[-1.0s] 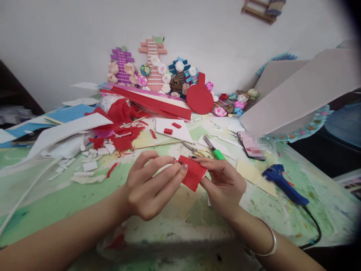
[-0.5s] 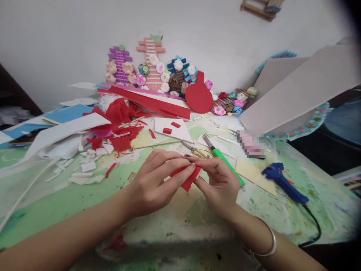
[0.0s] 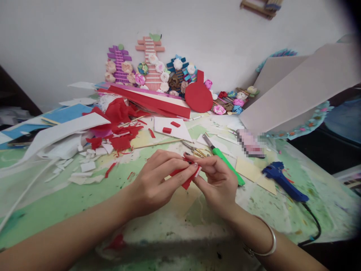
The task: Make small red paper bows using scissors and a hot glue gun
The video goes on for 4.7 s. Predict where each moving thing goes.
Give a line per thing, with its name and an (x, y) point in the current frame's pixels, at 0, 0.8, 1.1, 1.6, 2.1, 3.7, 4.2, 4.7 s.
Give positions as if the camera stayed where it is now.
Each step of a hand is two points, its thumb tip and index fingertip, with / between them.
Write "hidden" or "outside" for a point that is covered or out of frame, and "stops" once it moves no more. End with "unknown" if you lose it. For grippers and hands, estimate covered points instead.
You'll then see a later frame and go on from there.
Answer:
small folded red paper piece: (189, 175) (191, 173) (192, 170) (183, 169) (175, 182) stops
left hand: (186, 176)/(198, 172) (185, 179)/(195, 177) (181, 172)/(189, 170) (184, 170)/(184, 177) (171, 179)/(175, 187) (190, 207)/(186, 188) (191, 209)/(186, 188) (191, 213)/(185, 188)
right hand: (191, 174)/(196, 166) (191, 174)/(199, 166) (192, 172)/(202, 164) (186, 171)/(189, 165) (186, 182)/(182, 182) (281, 183)/(287, 183) unknown

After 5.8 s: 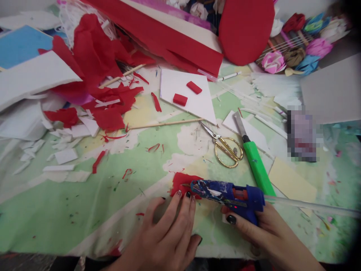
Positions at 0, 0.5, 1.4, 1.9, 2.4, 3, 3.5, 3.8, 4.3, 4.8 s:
blue hot glue gun: (230, 197) (230, 196) (253, 204) (297, 198) (328, 193) (345, 208) stops
left hand: (196, 233)/(196, 206) (196, 232)/(197, 206) (199, 232)/(198, 204) (158, 212)/(162, 190) (195, 252)/(199, 223) (209, 260)/(201, 212) (210, 262)/(200, 213) (209, 263)/(200, 215) (209, 263)/(199, 214) (205, 265)/(199, 215)
right hand: (226, 215)/(214, 197) (228, 216)/(225, 224) (253, 224)/(241, 225) unknown

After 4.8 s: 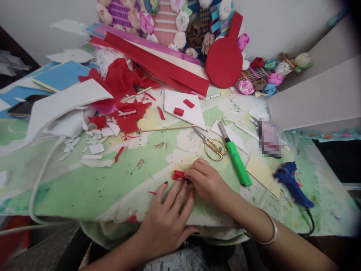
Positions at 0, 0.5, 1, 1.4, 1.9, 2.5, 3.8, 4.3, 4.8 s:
small folded red paper piece: (179, 175) (178, 174) (187, 179) (192, 178) (188, 177) (188, 178) (190, 153) (185, 156) (184, 156)
blue hot glue gun: (293, 184) (293, 184) (293, 184) (293, 184) (293, 184) (293, 184) outside (220, 172) (207, 170)
left hand: (199, 228)/(194, 193) (183, 188)/(187, 172) (189, 178)/(189, 179) (189, 181)/(189, 182) (187, 181)/(189, 179) (182, 185)/(183, 183) (187, 154)/(188, 153) (180, 151)/(183, 155) (176, 152)/(180, 157)
right hand: (189, 176)/(184, 181) (187, 181)/(181, 178) (196, 186)/(186, 177) (206, 191)/(197, 187) (199, 190)/(189, 179) (214, 190)/(203, 174) (336, 203)/(319, 191) (209, 178)/(213, 193) (199, 176)/(206, 189)

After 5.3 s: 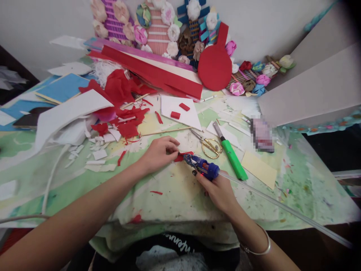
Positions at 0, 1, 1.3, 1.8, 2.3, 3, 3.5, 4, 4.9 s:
small folded red paper piece: (182, 157) (183, 157) (183, 156) (182, 156) (181, 157) (184, 156) (183, 156) (184, 156) (190, 157)
blue hot glue gun: (202, 166) (213, 167) (221, 164) (204, 170) (201, 168) (215, 166) (244, 169) (317, 195) (314, 200)
left hand: (175, 153)/(179, 157) (176, 153)/(179, 157) (176, 153)/(178, 156) (176, 152)/(179, 155) (177, 152)/(179, 157) (176, 153)/(179, 157) (182, 159)/(183, 155) (184, 159)/(186, 155) (188, 159)/(191, 154)
right hand: (197, 173)/(201, 183) (206, 173)/(208, 182) (213, 170)/(217, 182) (198, 176)/(200, 183) (196, 175)/(197, 180) (209, 173)/(211, 182) (230, 172)/(233, 181) (285, 191)/(296, 206) (284, 196)/(294, 211)

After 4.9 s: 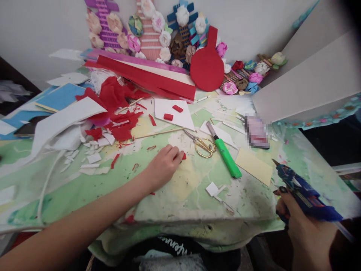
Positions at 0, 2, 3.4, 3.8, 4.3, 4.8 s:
blue hot glue gun: (305, 194) (317, 183) (193, 178) (195, 177) (194, 179) (197, 179)
left hand: (180, 159)/(183, 154) (172, 158)/(175, 153) (170, 158)/(173, 161) stops
right hand: (277, 192)/(287, 207) (288, 182)/(298, 184) (189, 181)/(196, 187) (190, 181)/(198, 188) (190, 183)/(199, 190) (193, 183)/(201, 190)

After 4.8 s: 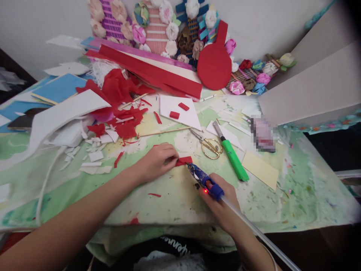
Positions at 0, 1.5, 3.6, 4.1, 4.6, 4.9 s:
blue hot glue gun: (206, 182) (198, 184) (335, 186) (315, 182) outside outside
left hand: (177, 158)/(179, 163) (177, 159)/(180, 163) (180, 170)/(188, 166) (182, 167)/(191, 164) (183, 168)/(188, 166) (185, 159)/(192, 148)
right hand: (201, 186)/(210, 194) (196, 187)/(202, 194) (293, 179)/(304, 190) (286, 177)/(295, 174) unknown

